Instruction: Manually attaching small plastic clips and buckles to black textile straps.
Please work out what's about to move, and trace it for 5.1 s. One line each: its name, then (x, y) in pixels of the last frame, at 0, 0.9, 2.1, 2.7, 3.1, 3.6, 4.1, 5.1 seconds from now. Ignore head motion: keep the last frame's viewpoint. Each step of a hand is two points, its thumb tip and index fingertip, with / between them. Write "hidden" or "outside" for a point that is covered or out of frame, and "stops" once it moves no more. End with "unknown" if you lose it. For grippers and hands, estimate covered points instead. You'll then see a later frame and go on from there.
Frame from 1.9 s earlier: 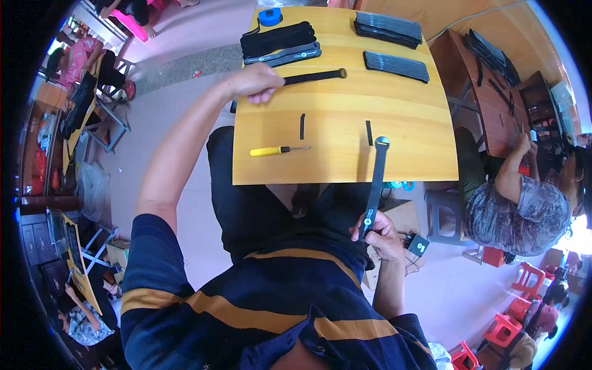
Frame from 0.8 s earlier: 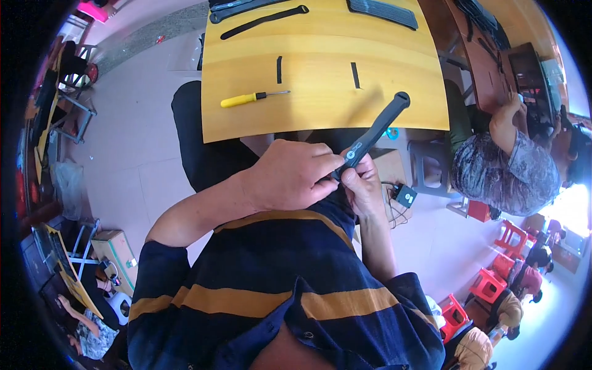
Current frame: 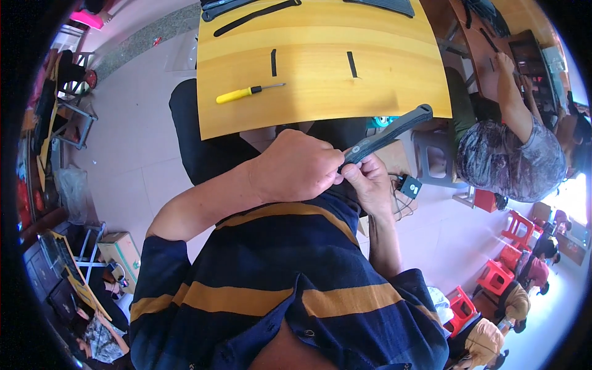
bundle of grey-black straps: (385, 136) (384, 131) (379, 123) (368, 143) (350, 151) (348, 146) (346, 144) (344, 151)
left hand: (328, 171)/(333, 168) (326, 164)/(319, 165) (328, 160)/(319, 160) (342, 142)/(351, 129) (337, 149)/(354, 141) (333, 150)/(336, 143) (336, 147)/(337, 142) (334, 156)/(350, 146)
right hand: (346, 167)/(340, 159) (331, 170)/(335, 165) (333, 167)/(333, 162) (370, 157)/(335, 171) (350, 160)/(351, 141) (341, 157)/(346, 139) (344, 154)/(345, 140) (357, 153)/(355, 139)

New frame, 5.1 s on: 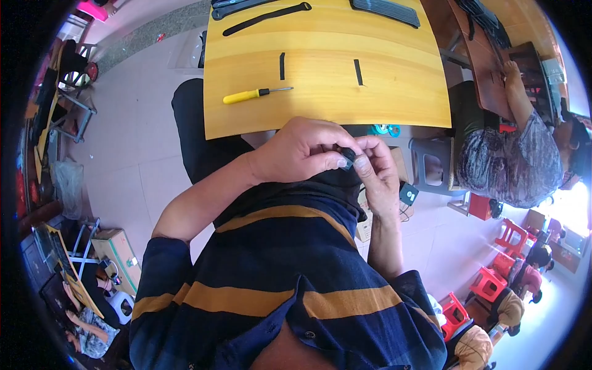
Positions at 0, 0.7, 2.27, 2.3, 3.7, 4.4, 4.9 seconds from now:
bundle of grey-black straps: (347, 156) (352, 147) (342, 151) (342, 151) (336, 157) stops
left hand: (337, 161)/(353, 151) (343, 150)/(350, 137) (327, 152)/(325, 154) (327, 152)/(325, 153) (325, 155)/(319, 158) (323, 163)/(311, 162) (322, 165)/(316, 170)
right hand: (359, 158)/(358, 145) (351, 155)/(355, 141) (340, 159)/(344, 144) (340, 158)/(343, 144) (334, 164)/(336, 148) stops

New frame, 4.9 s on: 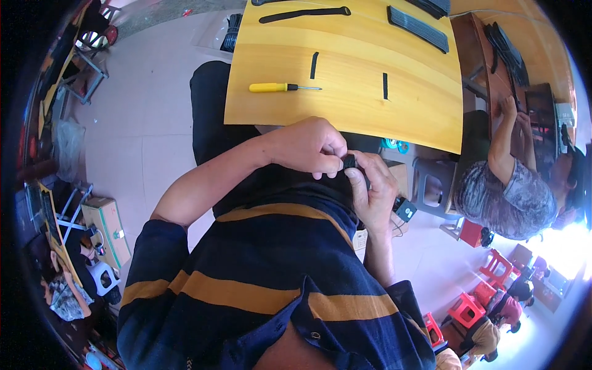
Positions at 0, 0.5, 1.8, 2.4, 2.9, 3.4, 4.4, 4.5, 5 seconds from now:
black strap with buckle: hidden hidden hidden hidden hidden hidden (280, 44) (297, 36) (345, 21)
bundle of grey-black straps: (349, 163) (350, 163) (355, 164) (352, 175) (351, 180) (354, 181) (403, 192) (403, 192) (412, 193)
left hand: (337, 169)/(330, 172) (338, 169)/(332, 173) (343, 162)/(337, 169) (344, 168)/(331, 166) (352, 167)/(339, 167) (369, 157)/(354, 174) (261, 29)/(257, 54) (284, 18)/(277, 41) (325, 15)/(315, 30)
right hand: (348, 168)/(352, 155) (348, 169)/(353, 155) (352, 168)/(356, 154) (352, 167)/(353, 154) (363, 156)/(356, 152) (368, 156)/(356, 154) (437, 181)/(434, 174) (437, 179)/(433, 172) (449, 182)/(438, 172)

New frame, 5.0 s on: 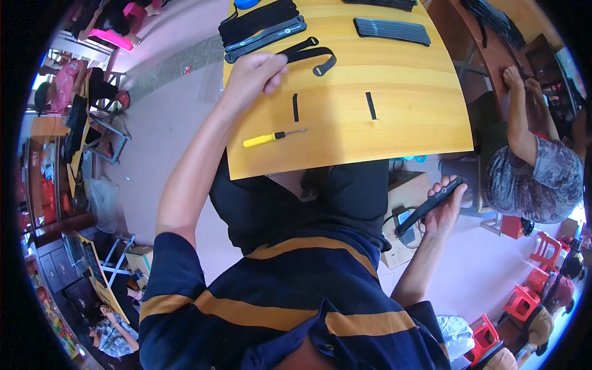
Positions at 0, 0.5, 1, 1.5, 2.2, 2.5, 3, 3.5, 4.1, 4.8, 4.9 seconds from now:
black strap with buckle: (310, 53) (317, 48) (298, 70) (294, 73) stops
bundle of grey-black straps: (428, 205) (401, 192) (388, 157) (333, 133) (335, 137) stops
yellow-handled screwdriver: (273, 137) (273, 137) (273, 137) (285, 134) (304, 146) (315, 146) (322, 145) (324, 144) hidden hidden hidden
left hand: (284, 57)/(282, 74) (295, 49)/(290, 65) (262, 85)/(253, 94) (290, 137)/(284, 128) (304, 158)/(302, 149) (308, 161)/(314, 146) (311, 158)/(319, 144) (312, 154)/(317, 143) stops
right hand: (465, 185)/(452, 177) (420, 164)/(409, 156) (386, 162)/(386, 145) (337, 136)/(333, 119) (338, 141)/(340, 131) (341, 141)/(342, 131) (336, 144)/(338, 132) stops

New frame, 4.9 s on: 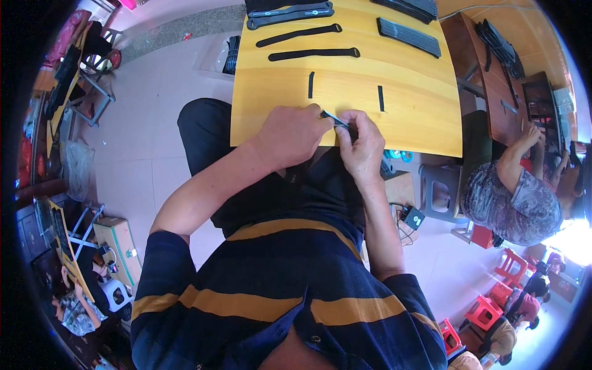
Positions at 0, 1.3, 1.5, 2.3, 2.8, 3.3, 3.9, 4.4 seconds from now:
yellow-handled screwdriver: hidden hidden hidden (309, 115) hidden hidden hidden (301, 104)
left hand: (320, 131)/(326, 123) (316, 119)/(318, 118) (309, 113)/(312, 112) (298, 119)/(307, 115) (319, 131)/(325, 125) (322, 126)/(324, 125) (300, 115)/(306, 116) (284, 110)/(301, 104)

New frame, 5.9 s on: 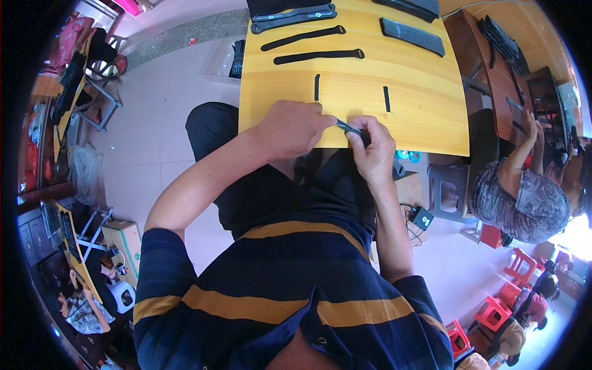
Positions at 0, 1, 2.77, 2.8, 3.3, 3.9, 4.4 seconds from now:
bundle of grey-black straps: (351, 129) (349, 129) (337, 126) (337, 126) (367, 146) (342, 159) (334, 175)
yellow-handled screwdriver: hidden hidden hidden hidden (298, 117) (281, 115) (281, 115)
left hand: (320, 127)/(329, 122) (318, 117)/(322, 118) (315, 131)/(314, 129) (314, 131)/(314, 129) (291, 130)/(293, 123) (330, 145)/(323, 137) (331, 151)/(325, 153)
right hand: (353, 132)/(358, 124) (352, 133)/(357, 126) (349, 126)/(349, 127) (349, 126)/(349, 128) (353, 122)/(355, 120) (348, 140)/(352, 141) (339, 154)/(343, 154)

